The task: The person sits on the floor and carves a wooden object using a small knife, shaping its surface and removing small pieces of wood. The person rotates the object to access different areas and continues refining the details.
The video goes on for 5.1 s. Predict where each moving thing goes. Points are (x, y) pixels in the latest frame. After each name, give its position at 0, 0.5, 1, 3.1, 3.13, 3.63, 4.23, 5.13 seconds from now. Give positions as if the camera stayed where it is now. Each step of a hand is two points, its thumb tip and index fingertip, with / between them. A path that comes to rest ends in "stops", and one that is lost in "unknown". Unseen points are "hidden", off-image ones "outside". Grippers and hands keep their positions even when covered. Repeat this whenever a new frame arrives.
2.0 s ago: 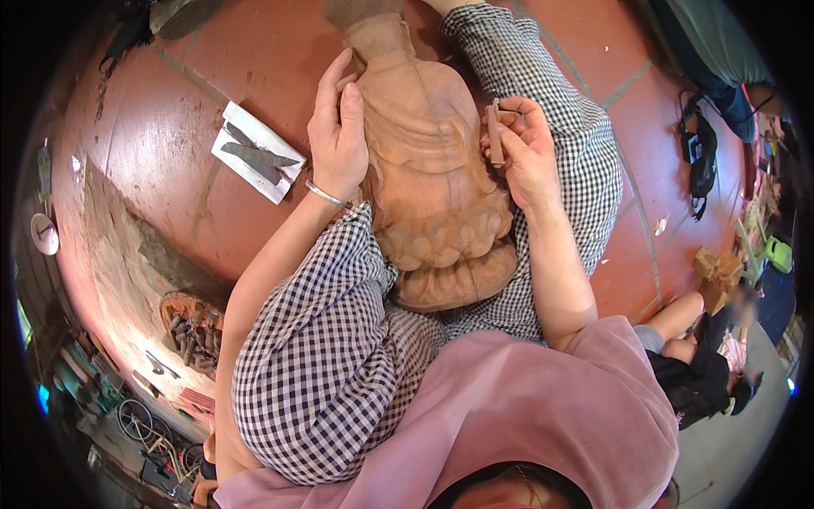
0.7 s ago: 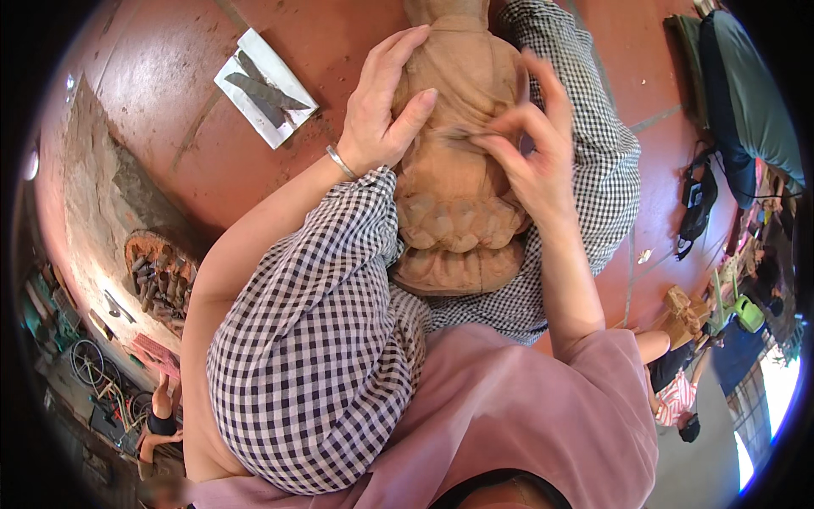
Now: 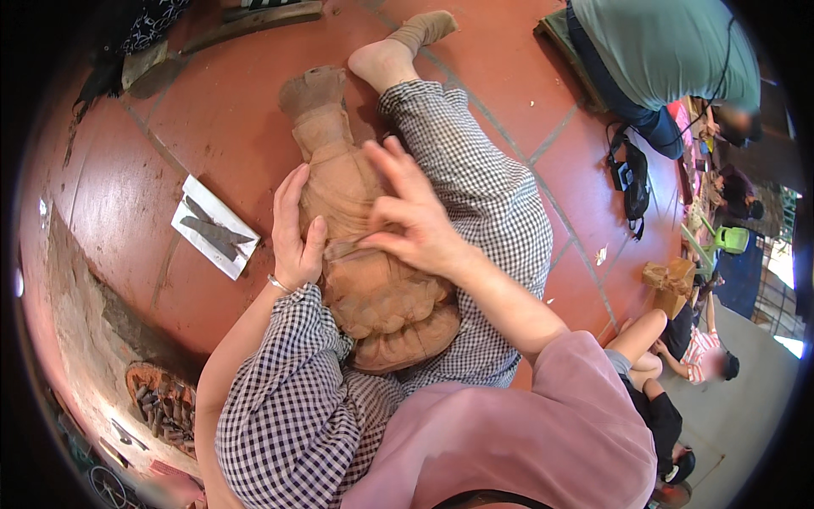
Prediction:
small folded brown sandpaper: (346, 248) (349, 219) (376, 246) (393, 252) (390, 253) (389, 252) (376, 248) (401, 250)
left hand: (321, 218)/(300, 169) (320, 219)/(298, 171) (356, 247)/(359, 239) (345, 195)/(350, 184) (345, 195)/(350, 183) (343, 192)/(352, 182) (343, 192)/(350, 181) (323, 181)/(340, 168)
right hand: (362, 247)/(379, 226) (369, 221)/(387, 212) (388, 260)/(367, 230) (406, 262)/(392, 251) (405, 262)/(392, 251) (405, 257)/(393, 249) (395, 254)/(380, 250) (418, 247)/(393, 239)

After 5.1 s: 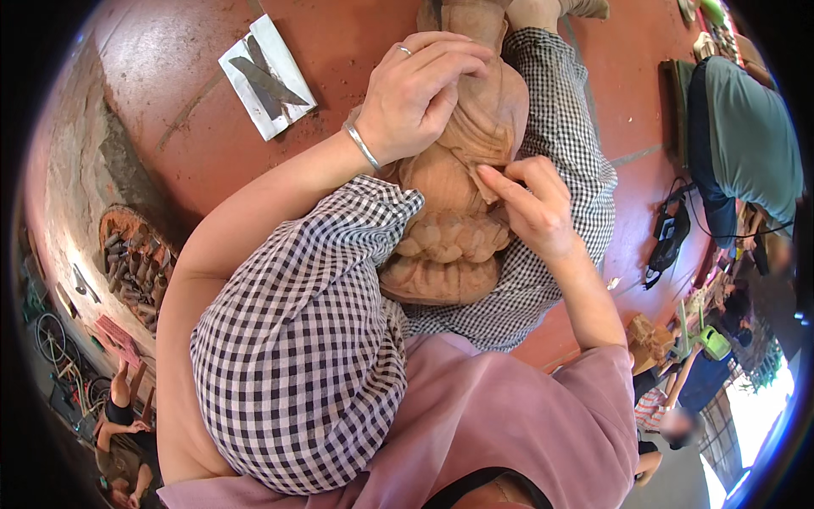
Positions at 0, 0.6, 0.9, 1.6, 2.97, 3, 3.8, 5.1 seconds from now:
carved wooden Buddha statue: (460, 150) (461, 149) (459, 149) (452, 148) (451, 142) (452, 143) (449, 141) (447, 139)
small folded brown sandpaper: (485, 182) (490, 177) (515, 181) (448, 138) (471, 161) (471, 161) (457, 134) (438, 75)
left hand: (449, 72)/(475, 69) (453, 71)/(479, 69) (441, 64)/(450, 47) (426, 52)/(448, 44) (425, 51)/(445, 44) (425, 52)/(445, 44) (425, 51)/(444, 43) (426, 62)/(439, 41)
right hand: (500, 189)/(486, 168) (498, 182)/(480, 160) (520, 189)/(509, 163) (470, 156)/(454, 122) (479, 173)/(467, 142) (480, 175)/(468, 144) (471, 146)/(461, 123) (446, 98)/(443, 76)

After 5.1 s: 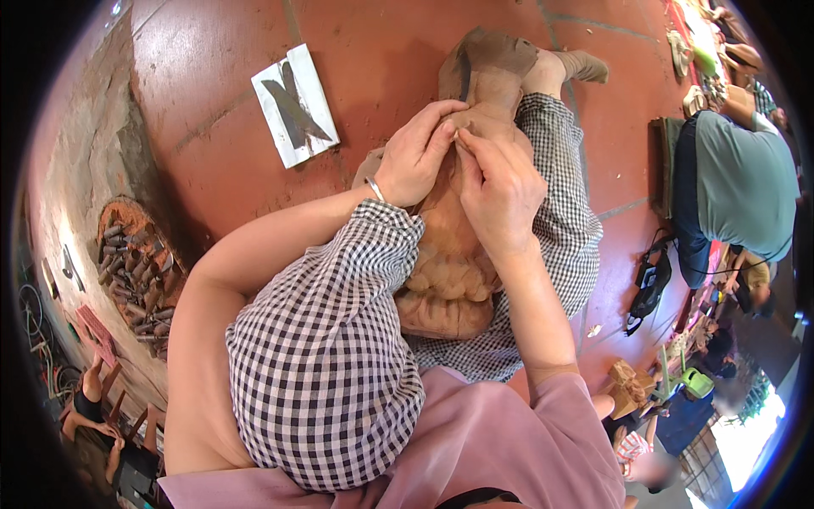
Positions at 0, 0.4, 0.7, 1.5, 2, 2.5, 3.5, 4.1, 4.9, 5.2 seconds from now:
carved wooden Buddha statue: (460, 191) (470, 197) (475, 201) (472, 199) (472, 199) (475, 196) (472, 194) (470, 194) (453, 190) (453, 201)
small folded brown sandpaper: (459, 135) (492, 213) (494, 191) (495, 167) (511, 169) (522, 185) (506, 161) (496, 163) (534, 174) (528, 166)
left hand: (451, 122)/(461, 102) (464, 151)/(452, 102) (483, 128)/(484, 75) (467, 109)/(482, 75) (467, 110)/(483, 74) (468, 113)/(479, 77) (474, 110)/(482, 74) (476, 110)/(485, 75) (420, 116)/(430, 121) (417, 171)/(418, 162)
right hand: (464, 155)/(464, 136) (508, 218)/(508, 201) (492, 213)/(504, 192) (497, 189)/(509, 163) (509, 186)/(519, 170) (515, 203)/(520, 183) (507, 177)/(515, 154) (504, 171)/(511, 146) (553, 167)/(540, 158) (538, 164)/(530, 155)

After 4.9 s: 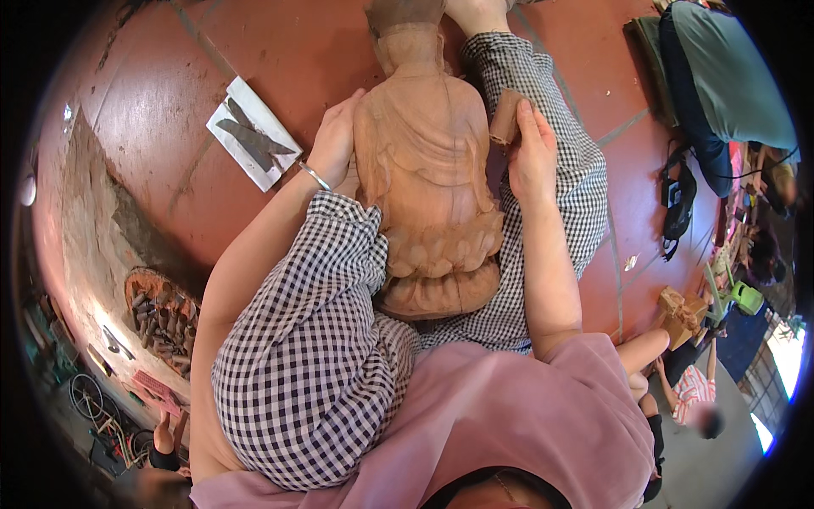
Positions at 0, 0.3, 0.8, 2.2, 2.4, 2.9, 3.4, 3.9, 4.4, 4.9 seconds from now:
carved wooden Buddha statue: (426, 159) (431, 170) (414, 158) (426, 109) (423, 96) (408, 105) (428, 135) (427, 156) (439, 150) (432, 184)
small folded brown sandpaper: (505, 117) (499, 110) (481, 97) (518, 107) (507, 103) hidden hidden hidden hidden (515, 132)
left hand: (366, 98)/(382, 99) (385, 152)/(386, 142) (302, 184)/(302, 176) (353, 149)/(353, 140) (348, 112)/(365, 107) (354, 105)/(357, 114) (374, 122)/(368, 129) (373, 173)/(372, 181) (420, 199)/(400, 152) (411, 179)/(417, 163)
right hand: (523, 104)/(506, 98) (508, 105)/(498, 98) (478, 108)/(476, 98) (511, 116)/(512, 107) (498, 111)/(494, 103) (469, 100)/(462, 90) (476, 122)/(460, 106) (461, 130)/(446, 121) (487, 118)/(495, 110) (513, 108)/(518, 104)

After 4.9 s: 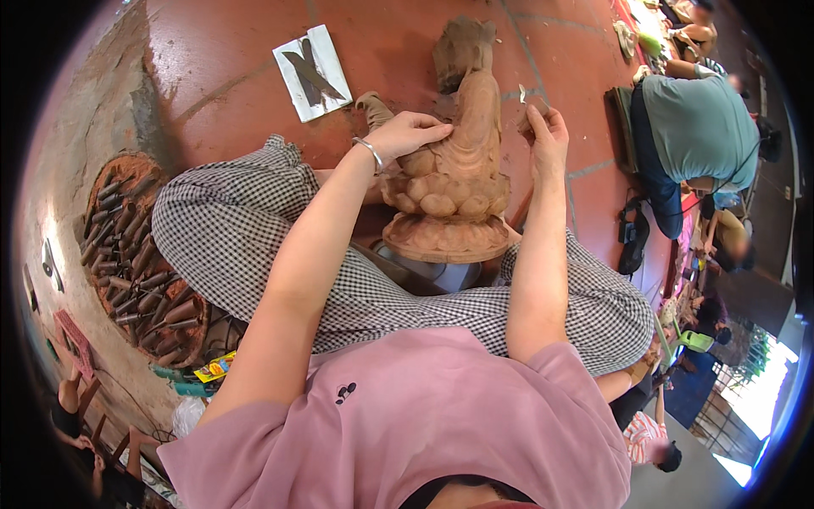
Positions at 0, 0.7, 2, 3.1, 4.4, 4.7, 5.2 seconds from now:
small folded brown sandpaper: (527, 125) (493, 141) (477, 143) (451, 150) (470, 146) (451, 147) (451, 131)
left hand: (453, 131)/(448, 134) (463, 111)/(441, 102) (471, 144)/(459, 140) (451, 151)/(435, 147) (467, 148)/(453, 140) (453, 152)/(439, 143) (449, 127)/(434, 121)
right hand: (530, 106)/(532, 107) (503, 139)/(501, 126) (494, 131)/(492, 126) stops

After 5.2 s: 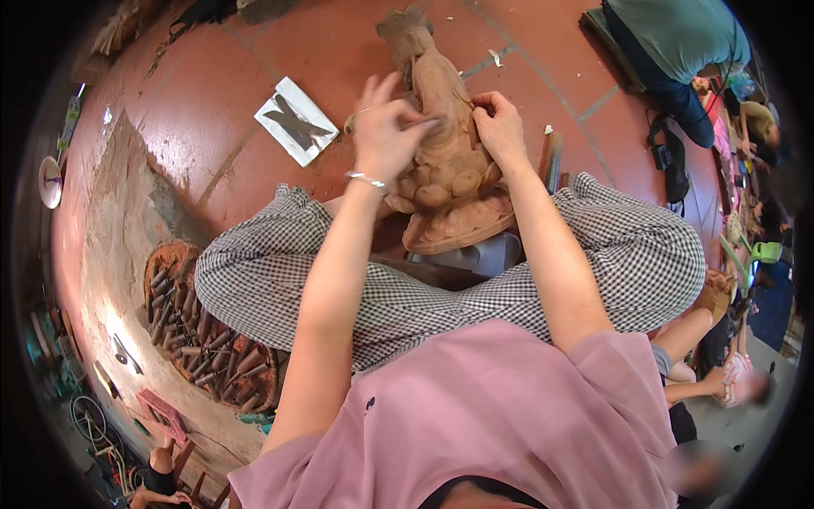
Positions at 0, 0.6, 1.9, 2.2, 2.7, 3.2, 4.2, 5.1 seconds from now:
small folded brown sandpaper: (429, 125) (442, 145) hidden (452, 135) (430, 159) (441, 157) (454, 143) (426, 158)
left hand: (425, 121)/(409, 122) (438, 144)/(423, 144) (446, 143)/(429, 150) (456, 137)/(437, 140) (433, 158)/(421, 148) (442, 154)/(430, 147) (457, 150)/(439, 149) (436, 156)/(414, 154)

